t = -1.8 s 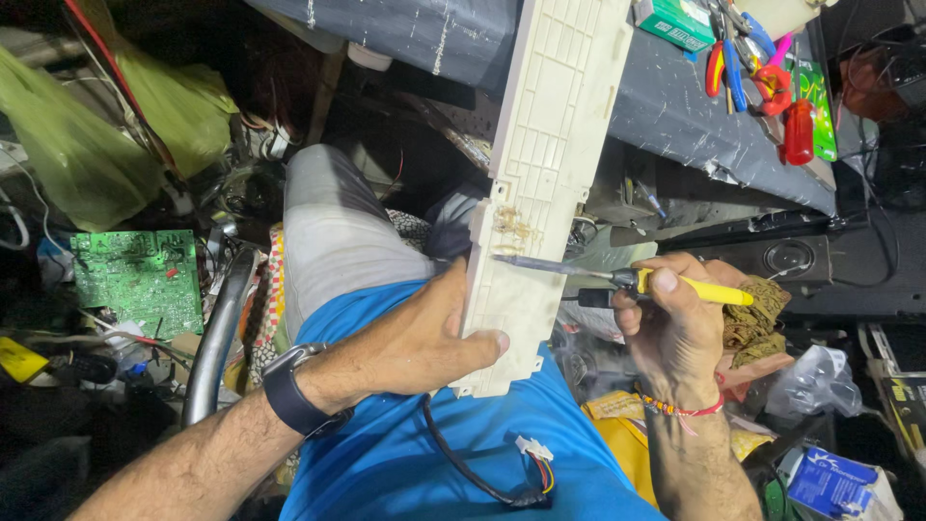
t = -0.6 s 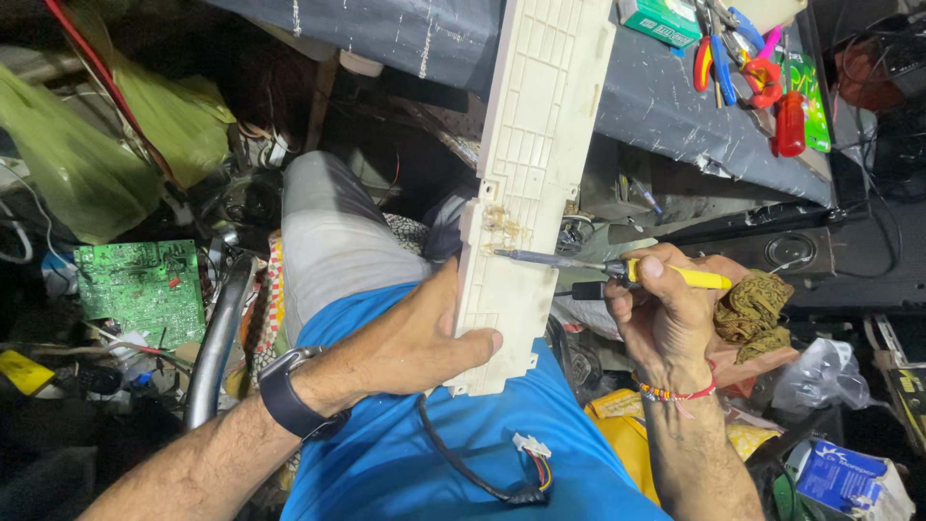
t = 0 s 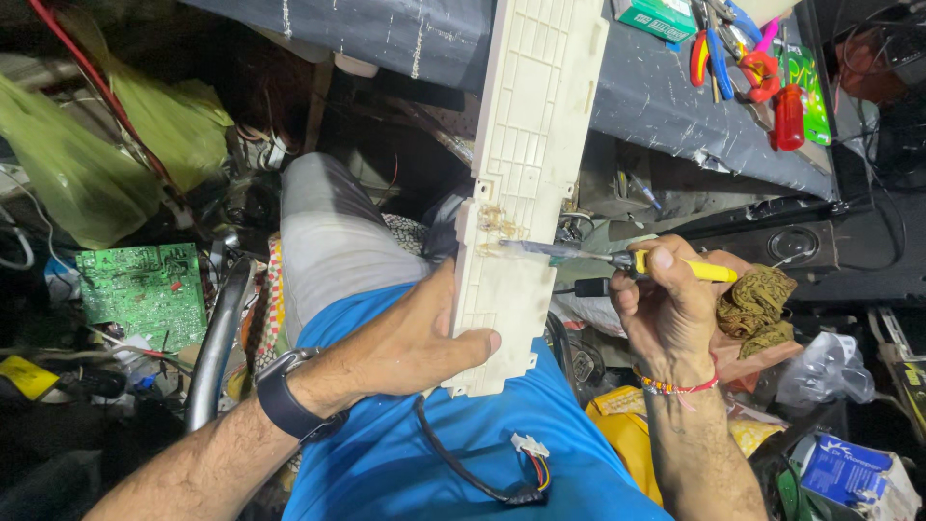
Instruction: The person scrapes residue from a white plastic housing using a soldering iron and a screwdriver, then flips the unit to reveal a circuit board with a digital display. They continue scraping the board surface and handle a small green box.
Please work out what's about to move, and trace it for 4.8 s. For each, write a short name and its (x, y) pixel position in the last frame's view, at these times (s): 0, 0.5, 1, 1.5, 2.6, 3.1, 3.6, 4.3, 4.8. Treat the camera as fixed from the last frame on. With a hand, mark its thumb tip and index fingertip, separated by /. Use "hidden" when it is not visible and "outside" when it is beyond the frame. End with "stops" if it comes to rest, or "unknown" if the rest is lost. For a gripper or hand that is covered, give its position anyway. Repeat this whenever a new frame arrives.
white plastic housing with circuit board: (525, 181) (524, 181) (526, 181) (527, 179) (523, 181) (522, 182) (513, 171) (466, 144) (470, 167)
yellow soldering iron: (631, 260) (625, 265) (625, 270) (624, 270) (625, 265) (665, 269) (719, 288) (668, 368) (626, 358)
left hand: (490, 343)/(512, 262) (487, 344)/(513, 252) (488, 342)/(514, 262) (489, 343)/(515, 255) (486, 343)/(512, 254) (482, 348)/(492, 260) (468, 70)/(535, 106) (401, 36)/(511, 70) (418, 50)/(513, 68)
right hand: (665, 255)/(646, 256) (658, 257)/(642, 259) (657, 262)/(637, 265) (660, 261)/(640, 263) (662, 260)/(640, 263) (708, 267)/(674, 272) (775, 302)/(725, 303) (701, 391)/(701, 363) (629, 394)/(658, 355)

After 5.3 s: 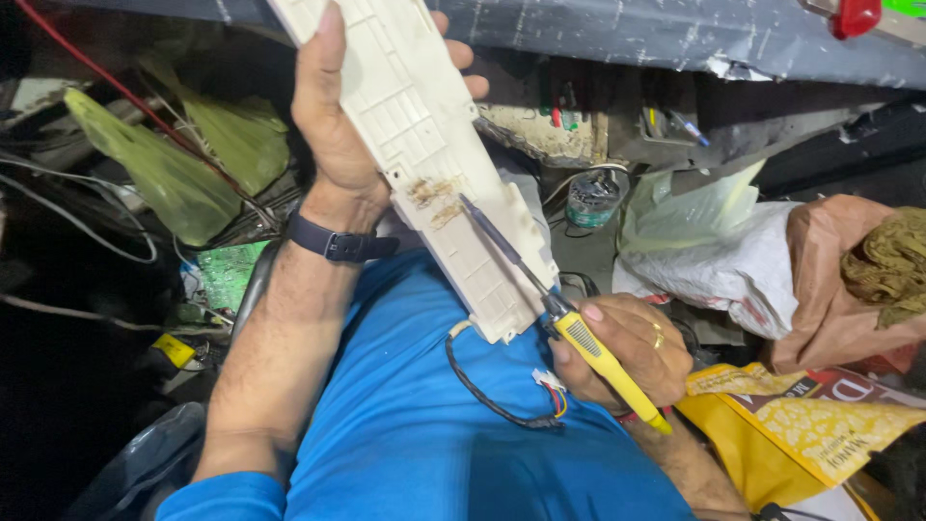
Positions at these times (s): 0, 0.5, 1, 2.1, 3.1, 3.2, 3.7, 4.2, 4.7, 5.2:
yellow soldering iron: (561, 314) (549, 313) (543, 318) (556, 309) (558, 313) (563, 310) (566, 303) (557, 304) (556, 306) (570, 311)
left hand: (313, 26)/(423, 14) (320, 23)/(425, 11) (326, 32)/(426, 16) (334, 32)/(428, 11) (336, 32)/(435, 11) (339, 31)/(434, 10) (339, 29)/(436, 6) (346, 28)/(443, 7) (346, 28)/(434, 2) (345, 34)/(432, 2)
right hand: (560, 333)/(588, 305) (550, 331)/(572, 307) (545, 338)/(566, 309) (553, 333)/(579, 302) (558, 339)/(585, 305) (561, 336)/(589, 304) (568, 327)/(594, 299) (558, 331)/(582, 300) (556, 334)/(580, 300) (565, 335)/(596, 305)

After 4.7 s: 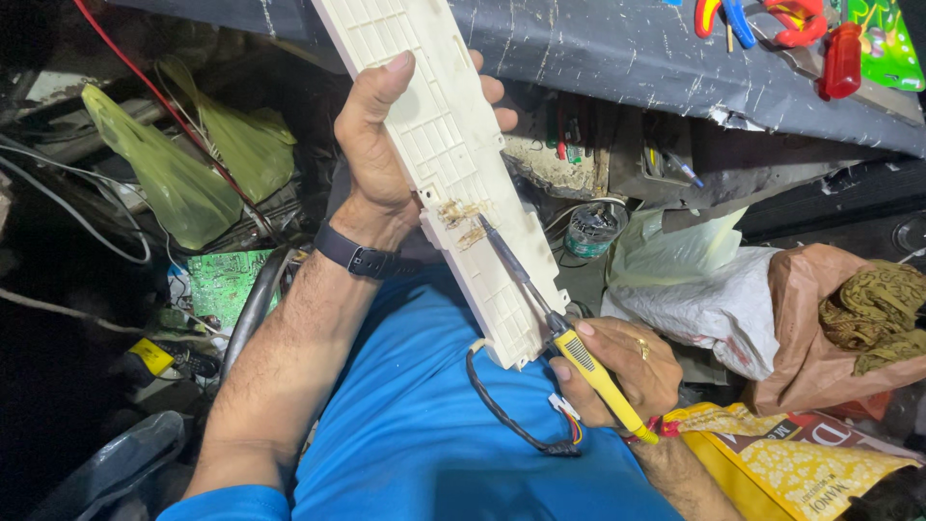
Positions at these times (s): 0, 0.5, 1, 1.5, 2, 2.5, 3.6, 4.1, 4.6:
white plastic housing with circuit board: (441, 151) (441, 151) (443, 150) (441, 149) (442, 149) (437, 139) outside outside outside
yellow soldering iron: (561, 329) (575, 334) (560, 334) (552, 331) (567, 327) (566, 320) (554, 76) (558, 88) (555, 91)
left hand: (394, 67)/(467, 50) (393, 72)/(466, 50) (397, 75)/(470, 54) (396, 77)/(465, 54) (397, 70)/(468, 47) (391, 59)/(460, 39) outside outside outside
right hand: (560, 356)/(585, 324) (569, 357)/(600, 329) (556, 358)/(584, 327) (554, 353)/(578, 325) (566, 353)/(593, 326) (567, 350)/(597, 318) (536, 117)/(586, 51) (546, 126)/(593, 65) (546, 134)/(588, 72)

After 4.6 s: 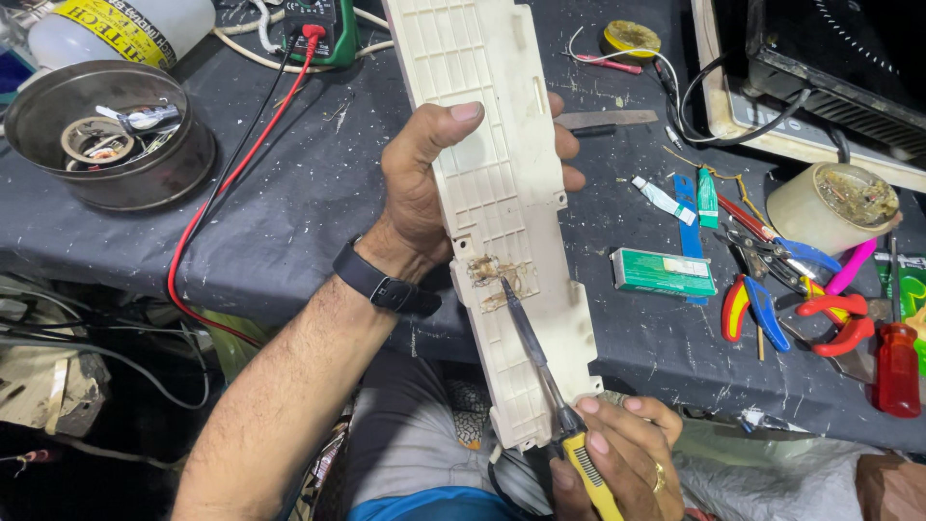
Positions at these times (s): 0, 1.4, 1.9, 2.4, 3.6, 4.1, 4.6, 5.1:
white plastic housing with circuit board: (492, 195) (488, 195) (489, 197) (488, 194) (400, 342) (478, 285) (541, 239) (537, 164)
yellow soldering iron: (570, 427) (562, 425) (563, 423) (564, 422) outside outside (818, 464) (818, 464)
red-handled screwdriver: (898, 365) (898, 365) (898, 365) (898, 365) (898, 365) (898, 365) (898, 365) outside
left hand: (464, 113)/(557, 102) (459, 114)/(553, 100) (460, 112)/(555, 101) (460, 112)/(555, 99) (486, 149)/(540, 129) unknown
right hand: (561, 454)/(596, 435) (552, 452)/(589, 430) (552, 449)/(588, 424) (554, 449)/(591, 424) outside outside/(915, 506) outside (895, 368)/(910, 374)

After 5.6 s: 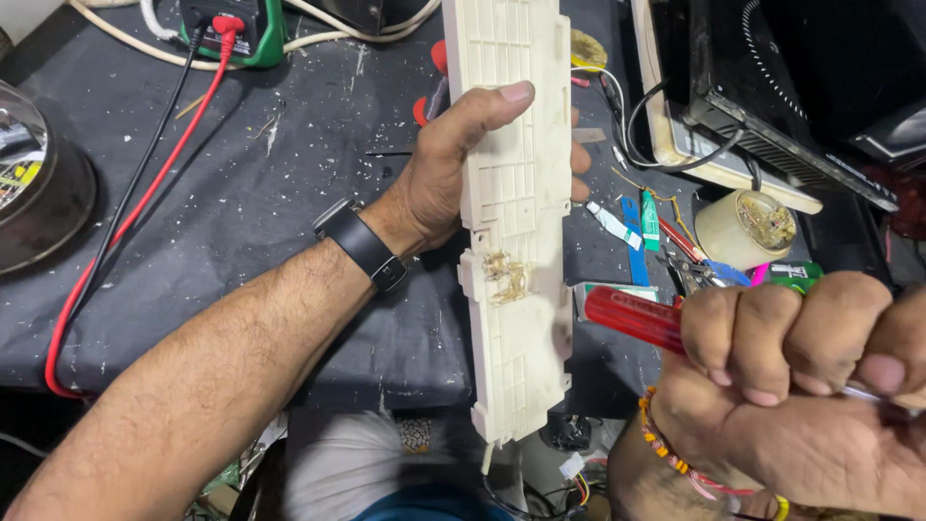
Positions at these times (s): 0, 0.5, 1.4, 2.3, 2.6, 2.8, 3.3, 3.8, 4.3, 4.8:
white plastic housing with circuit board: (517, 200) (500, 197) (491, 193) (487, 202) (489, 195) (484, 194) (488, 204) (489, 202) (491, 193) (496, 193)
red-handled screwdriver: hidden (284, 149) (246, 194) (531, 265) (414, 257) (388, 253) (466, 259) (462, 256) (515, 256) (517, 288)
left hand: (520, 85)/(577, 115) (495, 89)/(551, 122) (484, 93)/(538, 120) (481, 107)/(533, 117) (479, 105)/(530, 118) (479, 103)/(528, 124) (485, 110)/(534, 124) (488, 111)/(536, 129) (485, 107)/(540, 116) (490, 109)/(541, 117)
right hand: outside/(858, 382) (797, 259)/(682, 301) (722, 249)/(651, 291) (892, 274)/(787, 314) (740, 283)/(672, 321) (689, 310)/(649, 333) (731, 279)/(679, 307) (699, 252)/(660, 291) (731, 237)/(676, 274) (689, 269)/(662, 314)

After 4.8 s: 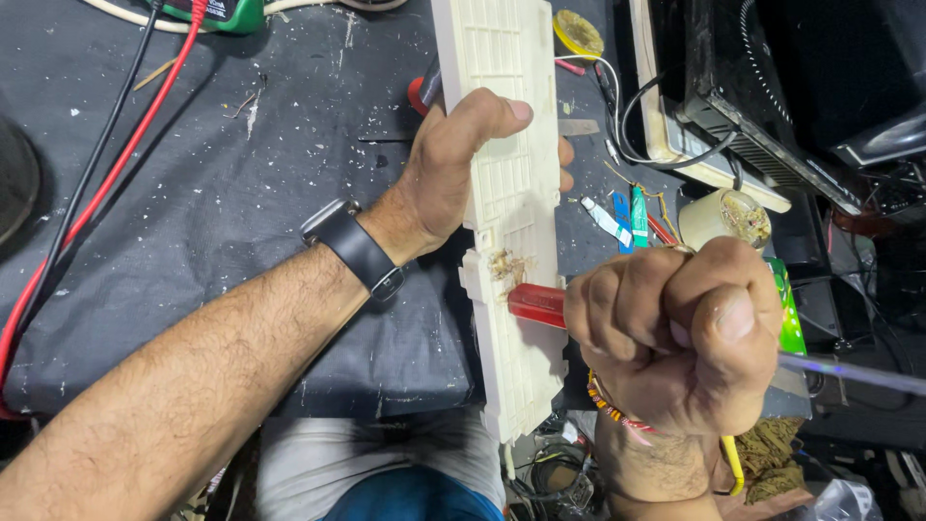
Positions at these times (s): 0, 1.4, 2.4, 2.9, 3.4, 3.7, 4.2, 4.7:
white plastic housing with circuit board: (511, 195) (556, 176) (601, 167) (552, 182) (527, 225) (461, 224) (409, 223) (457, 217)
red-handled screwdriver: (560, 310) (703, 308) (703, 308) (703, 308) (703, 308) (703, 308) hidden hidden
left hand: (516, 110)/(560, 118) (609, 62)/(589, 96) (741, 92)/outside (525, 253)/(565, 144) (494, 267)/(547, 176) (436, 255)/(477, 179) (369, 235)/(413, 159) (426, 238)/(472, 156)
right hand: (741, 299)/(692, 334) (582, 213)/(580, 178) (597, 261)/(569, 211) (552, 267)/(530, 232) (580, 275)/(588, 263) (680, 258)/(677, 276) (668, 237)/(670, 223) (624, 207)/(632, 202)

